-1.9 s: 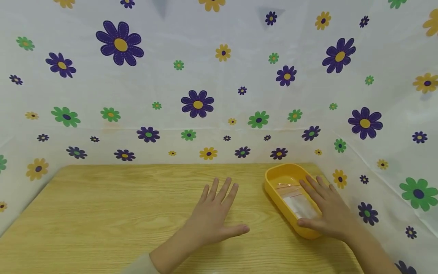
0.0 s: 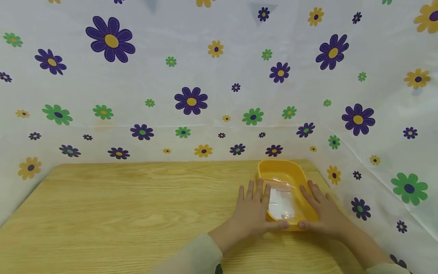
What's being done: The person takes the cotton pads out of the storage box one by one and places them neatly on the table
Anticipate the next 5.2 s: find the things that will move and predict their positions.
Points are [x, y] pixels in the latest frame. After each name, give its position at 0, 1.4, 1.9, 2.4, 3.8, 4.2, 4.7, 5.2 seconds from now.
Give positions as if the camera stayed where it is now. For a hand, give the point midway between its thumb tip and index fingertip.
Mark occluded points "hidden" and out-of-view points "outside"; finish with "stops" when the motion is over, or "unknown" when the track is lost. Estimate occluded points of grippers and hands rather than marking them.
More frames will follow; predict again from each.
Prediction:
yellow plastic storage box: [286, 196] [263, 194] [252, 195] [243, 196] [217, 196] [211, 196] [207, 197] [202, 197]
right hand: [286, 198] [266, 196] [256, 196] [247, 195] unknown

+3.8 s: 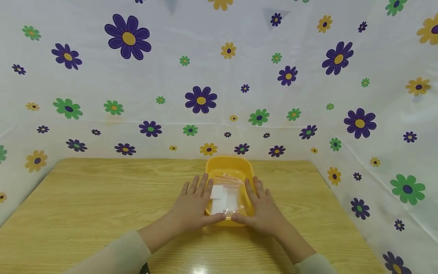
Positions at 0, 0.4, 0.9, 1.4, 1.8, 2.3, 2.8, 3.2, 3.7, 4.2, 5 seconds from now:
yellow plastic storage box: [229, 192] [224, 191] [219, 192] [214, 192] [204, 193] [194, 193] stops
cotton pad in clear zip bag: [224, 195] [224, 195] [224, 195] [224, 195] [224, 195] [224, 195] [224, 195] [224, 195] [183, 185] [178, 183] [182, 179]
left hand: [212, 193] [206, 193] [202, 194] [197, 194] [186, 196] [177, 191] [174, 193] unknown

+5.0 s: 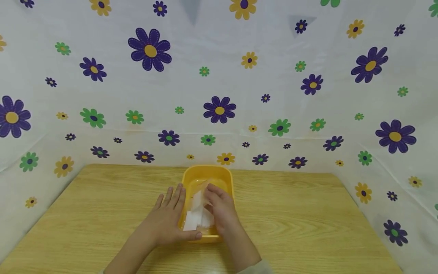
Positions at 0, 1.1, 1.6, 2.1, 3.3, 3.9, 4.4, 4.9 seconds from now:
yellow plastic storage box: [207, 203] [207, 203] hidden hidden hidden [194, 198] [192, 198] [190, 197]
cotton pad in clear zip bag: [202, 199] [207, 194] [209, 192] [221, 185] [237, 185] [234, 192] [230, 195] [225, 199]
right hand: [200, 184] [210, 179] [209, 179] [221, 173] [236, 176] [232, 182] [228, 184] [223, 188]

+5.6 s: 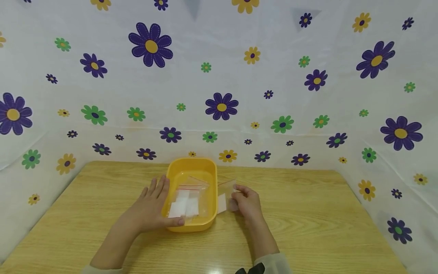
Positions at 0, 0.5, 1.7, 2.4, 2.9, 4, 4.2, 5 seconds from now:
right hand: [225, 187] [228, 188] [224, 183] [211, 179] [207, 180] [200, 180] [198, 180] [196, 183]

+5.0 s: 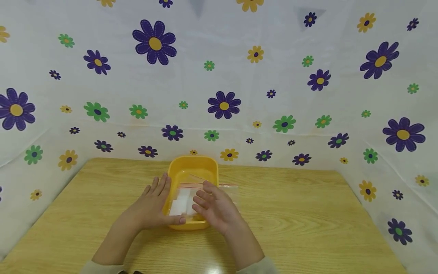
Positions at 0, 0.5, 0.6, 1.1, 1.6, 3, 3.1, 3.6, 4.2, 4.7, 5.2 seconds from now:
cotton pad in clear zip bag: [188, 199] [188, 199] [190, 199] [188, 198] [188, 199] [189, 195] [189, 195] [193, 194] [218, 185] [230, 185] [231, 184]
right hand: [198, 181] [197, 183] [196, 182] [194, 181] [191, 178] [175, 192] [175, 191] [192, 180] [223, 168] [230, 168] [230, 171]

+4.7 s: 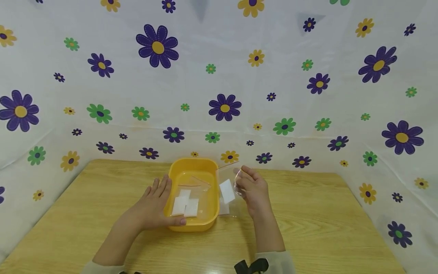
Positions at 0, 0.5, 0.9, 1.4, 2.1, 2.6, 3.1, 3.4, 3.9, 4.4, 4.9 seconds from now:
cotton pad in clear zip bag: [231, 186] [232, 186] [237, 190] [248, 190] [255, 191] [255, 193] [255, 194] [254, 195] [254, 197] [253, 201] [253, 203]
right hand: [230, 169] [230, 173] [236, 176] [247, 178] [254, 179] [253, 180] [253, 181] [253, 183] [252, 183] [249, 185] [250, 188]

